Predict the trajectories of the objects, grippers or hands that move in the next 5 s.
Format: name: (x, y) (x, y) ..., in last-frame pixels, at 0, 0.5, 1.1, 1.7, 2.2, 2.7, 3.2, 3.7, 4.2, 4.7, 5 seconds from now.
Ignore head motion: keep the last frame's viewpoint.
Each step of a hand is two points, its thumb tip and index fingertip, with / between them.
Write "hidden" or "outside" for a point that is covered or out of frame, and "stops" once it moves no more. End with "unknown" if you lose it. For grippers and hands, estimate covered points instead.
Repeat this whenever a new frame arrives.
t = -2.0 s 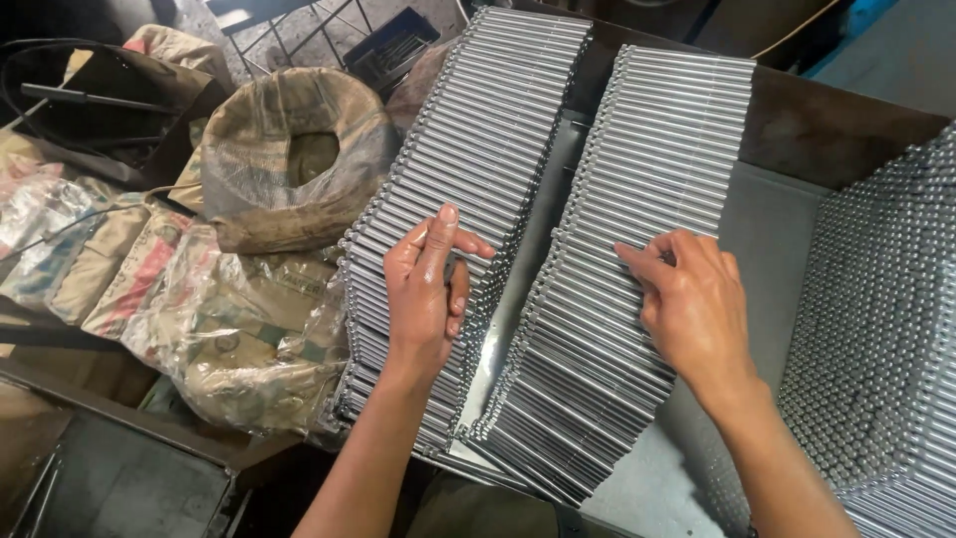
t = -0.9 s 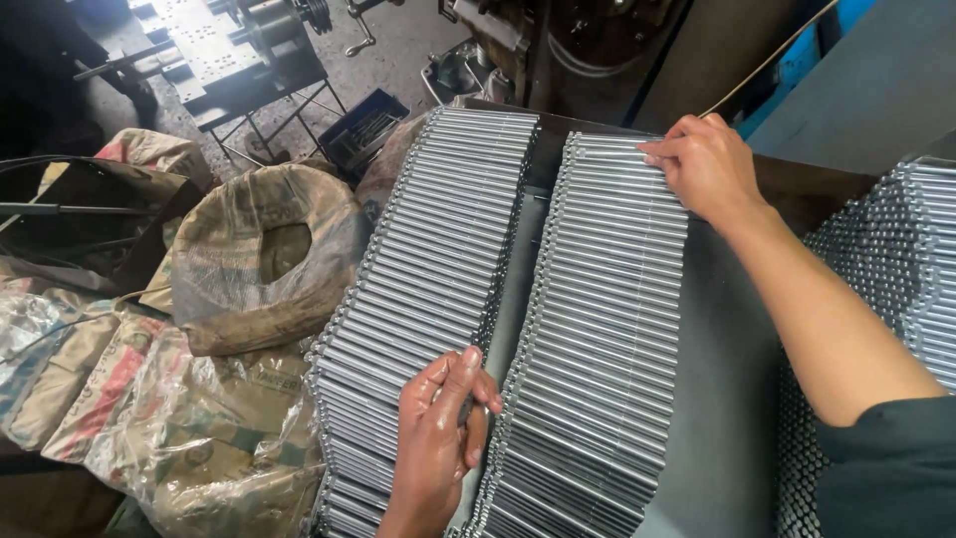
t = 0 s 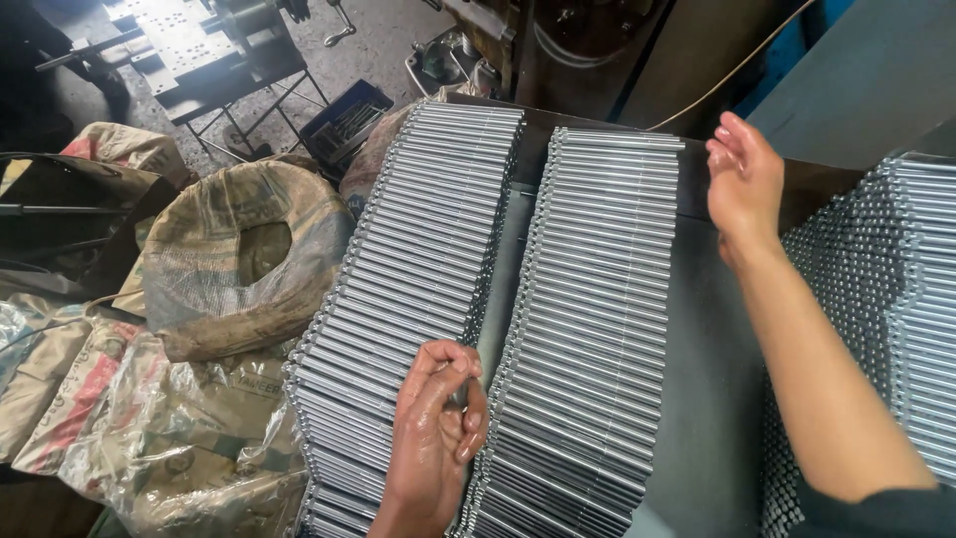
small round metal ring gauge: (460, 395) (469, 411) (504, 454) (502, 453) (499, 403) (469, 412) (549, 382) hidden hidden hidden (403, 345)
bunch of steel rods: hidden hidden (911, 490) outside outside outside (676, 446) (608, 371) (605, 412) (595, 407) (597, 422)
left hand: (468, 360)/(469, 369) (452, 353)/(498, 415) (500, 394)/(522, 439) (496, 387)/(515, 433) (491, 354)/(519, 384) (462, 345)/(494, 401) (549, 319)/(579, 368) (487, 266)/(526, 312) (519, 306)/(543, 357) (487, 325)/(526, 373) (365, 296)/(434, 337)
right hand: (718, 151)/(723, 117) (938, 462)/outside (808, 510)/(879, 433) (938, 466)/outside unknown

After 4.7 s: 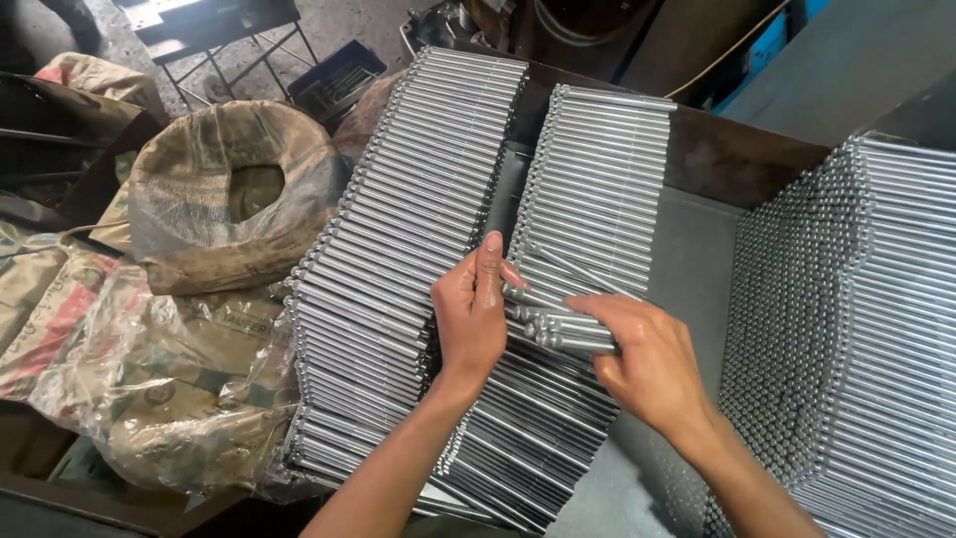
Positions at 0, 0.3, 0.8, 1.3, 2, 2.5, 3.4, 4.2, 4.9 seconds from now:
small round metal ring gauge: hidden (411, 245) (426, 279) (484, 293) (495, 288) hidden hidden hidden hidden
bunch of steel rods: (580, 330) (579, 348) (646, 260) (593, 340) (581, 357) (575, 347) (567, 341) (567, 314) (566, 330)
left hand: (490, 235)/(522, 286) (381, 193)/(441, 242) (399, 227)/(446, 265) (485, 225)/(504, 287) (487, 231)/(520, 268) (496, 245)/(518, 302) (520, 254)/(528, 305) (455, 222)/(490, 273) (469, 230)/(504, 280)
right hand: (606, 343)/(565, 306) (613, 364)/(584, 327) (596, 259)/(591, 246) (573, 363)/(556, 366) (610, 386)/(567, 331) (600, 384)/(569, 385) (593, 377)/(563, 368) (604, 344)/(579, 308) (592, 357)/(569, 332)

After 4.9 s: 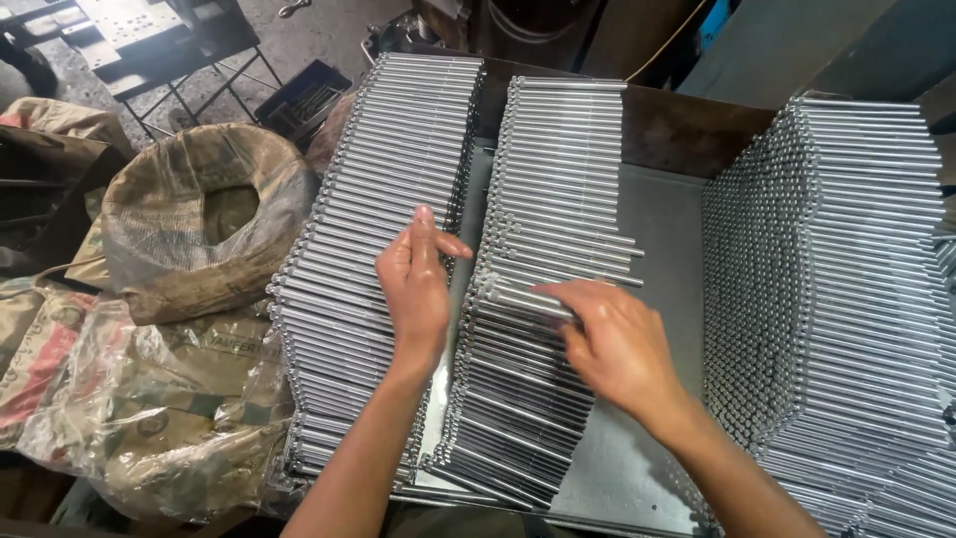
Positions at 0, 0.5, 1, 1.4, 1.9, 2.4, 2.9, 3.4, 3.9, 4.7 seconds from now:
small round metal ring gauge: hidden hidden hidden (470, 283) (410, 247) (485, 174) (495, 90) (494, 88) (491, 98) (498, 143)
bunch of steel rods: (538, 300) (516, 320) (510, 320) (535, 309) (566, 267) (561, 183) (563, 96) (565, 97) (564, 98) (560, 116)
left hand: (431, 212)/(470, 257) (456, 239)/(493, 282) (465, 247)/(498, 284) (455, 222)/(486, 273) (439, 206)/(454, 236) (510, 177)/(485, 140) (520, 95)/(501, 72) (520, 93)/(499, 70) (517, 106)/(495, 83) (501, 149)/(512, 107)
right hand: (564, 322)/(541, 302) (556, 332)/(524, 301) (557, 340)/(518, 301) (529, 325)/(516, 307) (563, 310)/(540, 282) (557, 219)/(541, 175) (563, 134)/(564, 94) (570, 132)/(557, 97) (574, 150)/(546, 129) (574, 152)/(586, 100)

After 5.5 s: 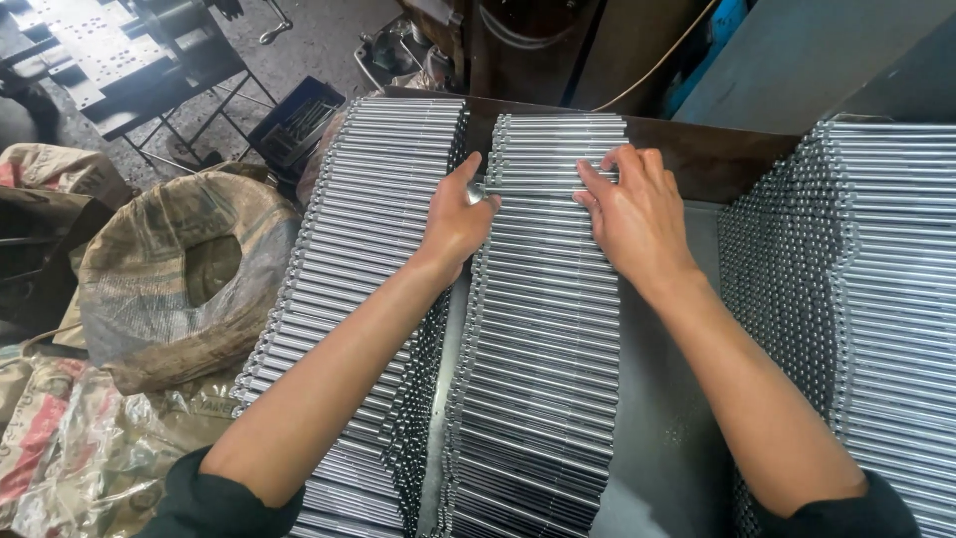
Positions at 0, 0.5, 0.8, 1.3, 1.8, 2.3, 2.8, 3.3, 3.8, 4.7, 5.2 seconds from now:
small round metal ring gauge: (475, 193) (496, 174) (483, 176) (486, 224) (491, 286) (497, 371) (485, 448) (491, 459) (485, 458) (481, 381) hidden
bunch of steel rods: hidden hidden hidden hidden hidden hidden (869, 456) (837, 433) outside (590, 403) (565, 364)
left hand: (494, 203)/(477, 161) (511, 184)/(491, 146) (506, 185)/(482, 148) (511, 154)/(483, 123) (511, 144)/(486, 115) (513, 350)/(506, 318) (478, 387)/(515, 440) (487, 393)/(518, 449) (487, 383)/(513, 447) (476, 314)/(502, 367) (437, 270)/(478, 312)
right hand: (581, 197)/(581, 174) (576, 221)/(641, 148) (587, 200)/(641, 140) (584, 163)/(654, 115) (627, 140)/(664, 114) unknown

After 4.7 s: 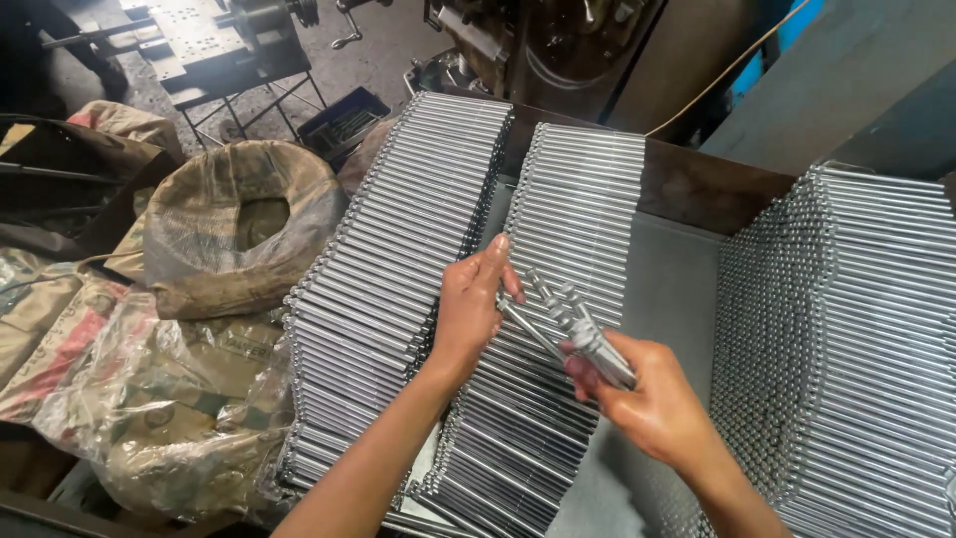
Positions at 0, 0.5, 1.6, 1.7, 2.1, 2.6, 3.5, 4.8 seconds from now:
small round metal ring gauge: (499, 300) hidden hidden hidden (433, 274) (468, 321) (467, 308) hidden
bunch of steel rods: (586, 338) (568, 310) (527, 348) (532, 334) (553, 313) (543, 339) (530, 333) (520, 356)
left hand: (504, 242)/(517, 294) (478, 203)/(503, 249) (477, 253)/(500, 300) (479, 256)/(493, 309) (413, 229)/(457, 273) (471, 255)/(485, 313) (465, 249)/(491, 308) (473, 262)/(498, 319)
right hand: (581, 382)/(565, 353) (587, 338)/(569, 305) (564, 382)/(533, 341) (559, 366)/(530, 352) (590, 339)/(581, 316) (517, 368)/(527, 368) (512, 352)/(516, 374) (540, 374)/(497, 331)

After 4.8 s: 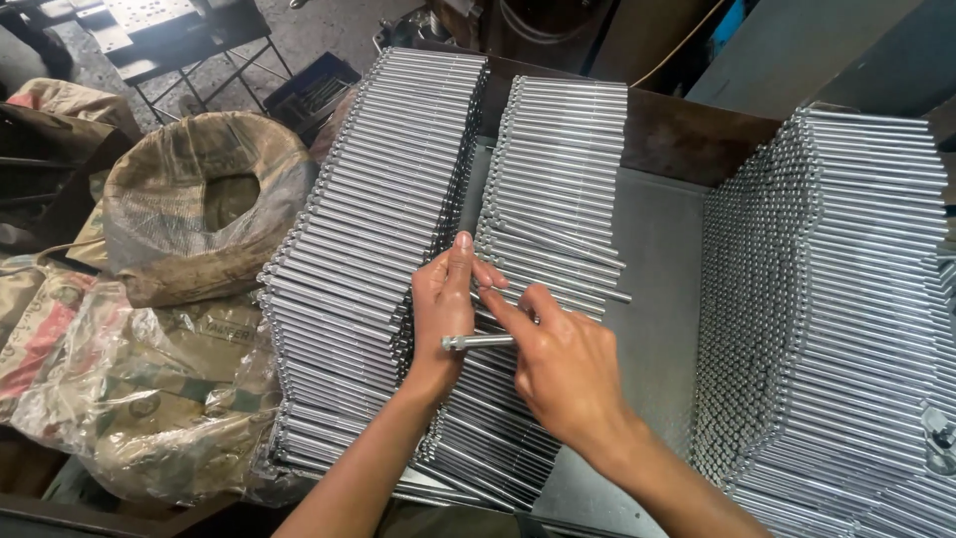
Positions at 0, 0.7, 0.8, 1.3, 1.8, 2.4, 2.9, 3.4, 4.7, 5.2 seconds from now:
small round metal ring gauge: hidden hidden (417, 263) (490, 188) (496, 151) (459, 187) (464, 256) (446, 271) (460, 270) hidden
bunch of steel rods: (515, 324) (543, 293) (546, 278) (559, 211) (561, 172) (559, 181) stops
bunch of steel rods: hidden hidden hidden hidden hidden (873, 310) (839, 319) (815, 308) (564, 294) (543, 273)
left hand: (462, 229)/(491, 287) (459, 230)/(495, 278) (435, 213)/(469, 261) (512, 195)/(495, 149) (517, 157)/(499, 119) (498, 159)/(490, 148) (456, 199)/(477, 243) (428, 214)/(462, 257) (465, 209)/(486, 264) (434, 169)/(469, 210)
right hand: (537, 341)/(491, 300) (541, 331)/(501, 287) (535, 310)/(524, 286) (554, 231)/(547, 193) (556, 185)/(639, 119) (804, 290)/(869, 261) (823, 311)/(883, 301) (775, 339)/(792, 280) (554, 336)/(556, 325) (588, 297)/(551, 259)

